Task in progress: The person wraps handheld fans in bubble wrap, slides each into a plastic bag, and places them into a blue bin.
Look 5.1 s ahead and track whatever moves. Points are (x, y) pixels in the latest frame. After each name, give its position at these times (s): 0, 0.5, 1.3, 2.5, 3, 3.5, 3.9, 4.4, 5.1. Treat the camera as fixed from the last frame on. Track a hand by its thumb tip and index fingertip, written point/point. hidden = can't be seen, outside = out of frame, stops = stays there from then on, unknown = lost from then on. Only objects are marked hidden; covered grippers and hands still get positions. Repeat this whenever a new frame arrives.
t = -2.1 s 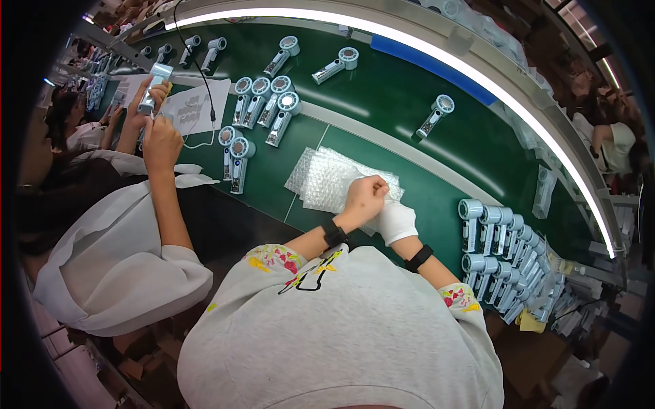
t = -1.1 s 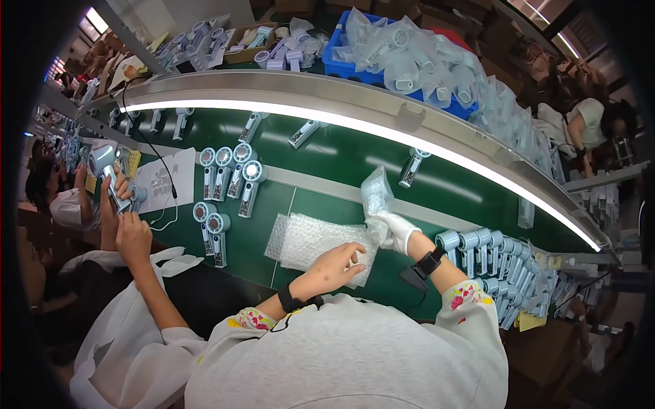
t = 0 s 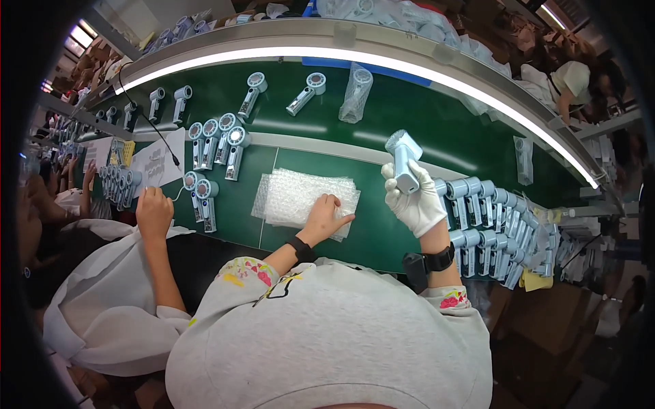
light blue handheld fan: (403, 161) (397, 205) (369, 223) (366, 186) (384, 183) (406, 104) stops
light blue handheld fan: (306, 93) (306, 93) (306, 93) (306, 93) (306, 93) (381, 85) (370, 114) (374, 148) (322, 202)
bubble wrap bag: hidden hidden (316, 196) (355, 157) (379, 179) (406, 104) stops
left hand: (346, 212)/(340, 206) (398, 223)/(404, 198) (335, 204)/(333, 202) (345, 190)/(346, 186) (380, 180)/(383, 173) (265, 173)/(263, 169) (318, 191)/(316, 187) (334, 211)/(327, 205) (329, 196)/(328, 195)
right hand: (415, 163)/(395, 166) (411, 194)/(381, 186) (378, 251)/(378, 239) (369, 216)/(369, 219) (384, 197)/(368, 204) (345, 110)/(352, 109) (369, 111)/(363, 106) (387, 183)/(389, 168) (340, 223)/(344, 219)

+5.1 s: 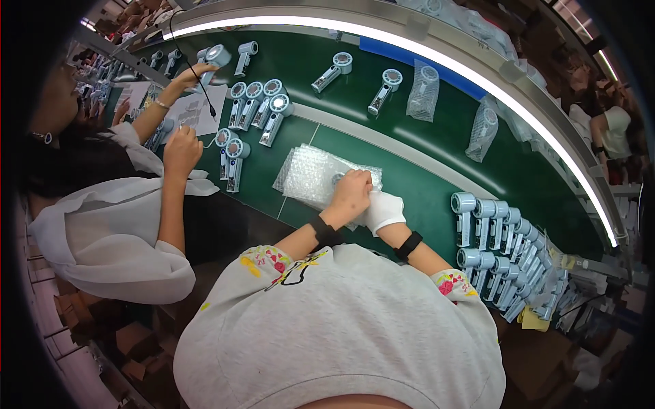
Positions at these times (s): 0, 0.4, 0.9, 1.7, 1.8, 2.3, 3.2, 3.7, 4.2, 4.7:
light blue handheld fan: (353, 184) (361, 152) (372, 104) (450, 112) stops
light blue handheld fan: (385, 90) (385, 90) (401, 111) (420, 139) (413, 148) (409, 200) (361, 171) (377, 147) (389, 85) (389, 85)
light blue handheld fan: (333, 72) (333, 72) (333, 72) (333, 72) (333, 72) (333, 72) (333, 72) (333, 72) (388, 100) (377, 106)
bubble wrap bag: (330, 179) (368, 155) (372, 106) (450, 112) stops
bubble wrap bag: hidden hidden hidden hidden hidden (335, 180) (346, 143) (377, 147) (389, 85) (389, 85)
left hand: (360, 180)/(359, 180) (367, 146)/(364, 146) (333, 164)/(330, 163) (362, 206)/(351, 192) (364, 208)/(354, 197) (356, 190)/(352, 188) (356, 182)/(351, 182) (371, 204)/(367, 199) (318, 153)/(316, 152) (361, 135)/(353, 114)
right hand: (364, 209)/(368, 207) (384, 163)/(367, 182) (370, 109)/(373, 108) (419, 170)/(418, 162) (424, 180)/(424, 170) (401, 227)/(408, 222) (380, 172)/(371, 193) (381, 160)/(361, 167) (377, 98)/(387, 99) (390, 148)/(375, 154)

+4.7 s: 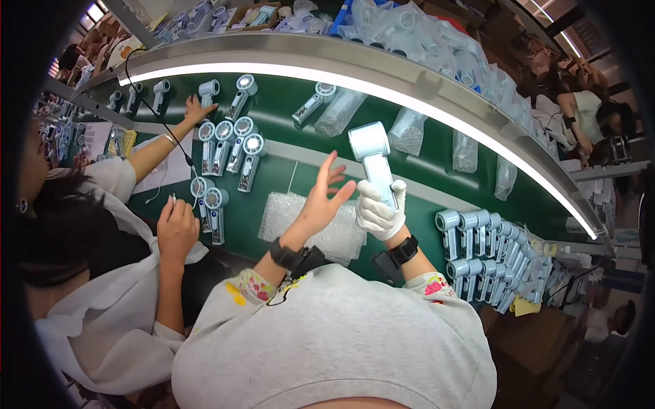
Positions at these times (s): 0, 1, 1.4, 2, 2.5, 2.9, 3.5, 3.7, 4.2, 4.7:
light blue handheld fan: (375, 164) (383, 226) (343, 223) (356, 197) (324, 118) (350, 113) stops
light blue handheld fan: (313, 103) (313, 103) (313, 103) (313, 103) (313, 103) (360, 128) (419, 180) (440, 205) (357, 237) (358, 238)
bubble wrap bag: hidden (310, 224) (298, 223) (357, 190) (324, 118) (350, 113) stops
left hand: (351, 184)/(338, 158) (339, 224)/(335, 226) (336, 207)/(334, 210) (371, 204)/(367, 202) (311, 196)/(306, 197) (332, 243)/(325, 233) (337, 239)/(330, 232) (344, 239)/(338, 234) (323, 224)/(324, 222) (348, 227)/(348, 227)
right hand: (379, 191)/(365, 198) (376, 246)/(381, 240) (358, 235)/(363, 231) (373, 198)/(346, 230) (328, 116)/(326, 114) (356, 129)/(365, 130) (428, 164)/(438, 157) (432, 188)/(441, 179) (355, 250)/(355, 243) (361, 242)/(365, 243)

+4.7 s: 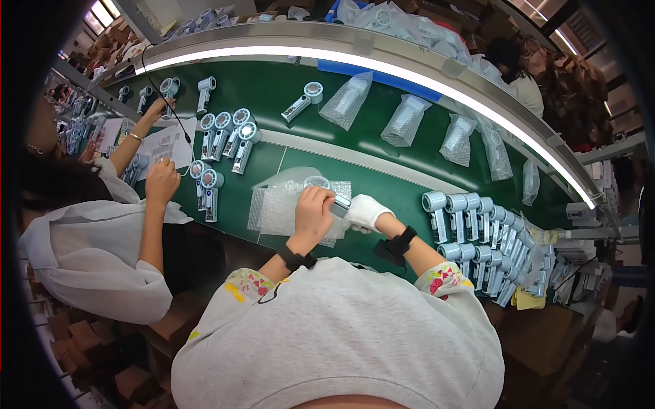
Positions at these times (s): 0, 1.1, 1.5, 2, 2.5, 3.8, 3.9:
light blue handheld fan: (457, 139) (457, 139) (457, 139) (482, 139) (475, 91) hidden hidden
light blue handheld fan: (405, 121) (416, 122) (440, 131) (463, 150) (468, 114) hidden hidden
light blue handheld fan: (347, 101) (347, 101) (407, 104) (372, 41) (341, 7) hidden hidden
light blue handheld fan: (330, 196) (376, 86) (390, 93) (376, 28) (339, 5) hidden hidden
light blue handheld fan: (303, 101) (303, 101) (303, 101) (303, 101) (303, 101) (393, 183) (391, 186)
bubble wrap bag: (457, 139) (457, 139) (457, 139) (482, 139) (475, 91) hidden hidden
bubble wrap bag: (405, 121) (415, 126) (439, 135) (463, 155) (468, 119) hidden hidden
bubble wrap bag: (347, 101) (347, 101) (407, 104) (372, 41) (341, 7) hidden hidden
bubble wrap bag: (292, 189) (366, 99) (384, 106) (361, 63) (330, 14) hidden hidden
left hand: (330, 200)/(330, 200) (365, 116)/(355, 108) (387, 137)/(379, 124) (365, 80)/(365, 77) (345, 31)/(323, 19) (351, 200)/(349, 191) (345, 209)/(340, 202)
right hand: (345, 219)/(350, 221) (413, 124)/(430, 133) (431, 133)/(438, 142) (461, 157)/(473, 155) (458, 121)/(467, 111) (394, 166)/(382, 162) (393, 169)/(379, 166)

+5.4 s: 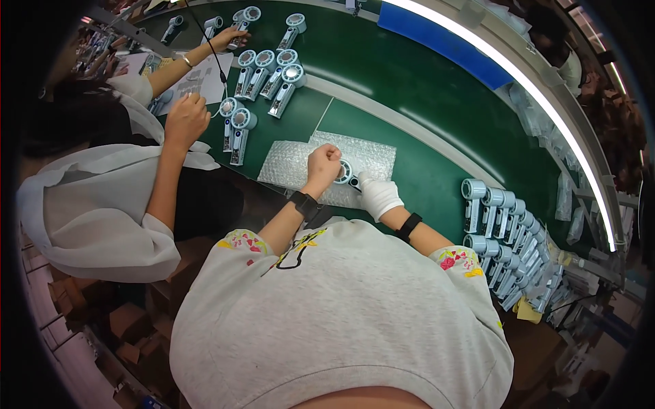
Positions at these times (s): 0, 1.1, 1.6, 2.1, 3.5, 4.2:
light blue handheld fan: (348, 174) (406, 151) (424, 156) (408, 128) (414, 65) (479, 99)
light blue handheld fan: (292, 31) (292, 31) (292, 31) (292, 31) (292, 31) (366, 64)
bubble wrap bag: (299, 167) (412, 120) (409, 131) (404, 117) (414, 65) (479, 99)
left hand: (336, 155)/(337, 155) (384, 156)/(384, 154) (398, 133)/(397, 135) (393, 104)/(398, 113) (304, 140)/(301, 136) (364, 69)/(368, 73)
right hand: (357, 193)/(363, 182) (382, 177)/(397, 179) (427, 149)/(397, 171) (439, 156)/(406, 174) (432, 100)/(424, 100) (406, 166)/(395, 168)

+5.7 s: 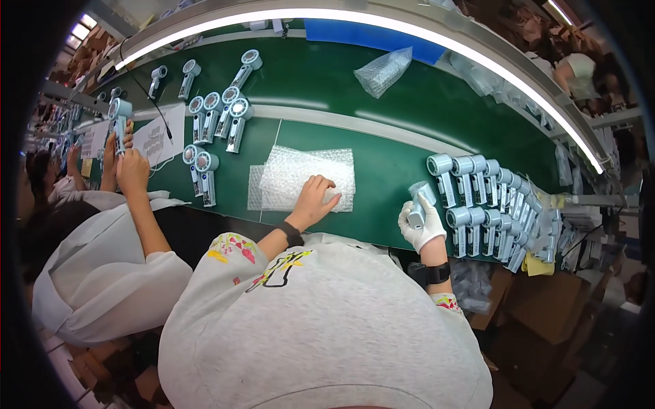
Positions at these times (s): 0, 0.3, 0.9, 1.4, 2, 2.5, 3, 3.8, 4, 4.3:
light blue handheld fan: (420, 202) (381, 189) (318, 180) (324, 176) (315, 176) (323, 135) (354, 115) (369, 69) stops
light blue handheld fan: (246, 69) (246, 69) (246, 69) (246, 69) (246, 69) (246, 69) (246, 69) (299, 66) (302, 100) (351, 153)
bubble wrap bag: (305, 176) (298, 178) (299, 182) (293, 183) (289, 184) (328, 137) (356, 118) (369, 69) stops
left hand: (336, 198)/(332, 179) (331, 182)/(326, 180) (303, 170)/(305, 170) (307, 166)/(307, 169) (309, 164)/(310, 167) (328, 129)/(326, 129) (318, 114)/(314, 107) (312, 120)/(320, 108) (301, 172)/(293, 150) (283, 197)/(254, 180)
right hand: (420, 193)/(416, 197) (390, 188)/(386, 193) (331, 204)/(336, 194) (341, 198)/(351, 185) (328, 196)/(337, 181) (361, 149)/(343, 166) (361, 130)/(346, 132) (318, 129)/(324, 117) (338, 148)/(329, 143) (358, 175)/(356, 171)

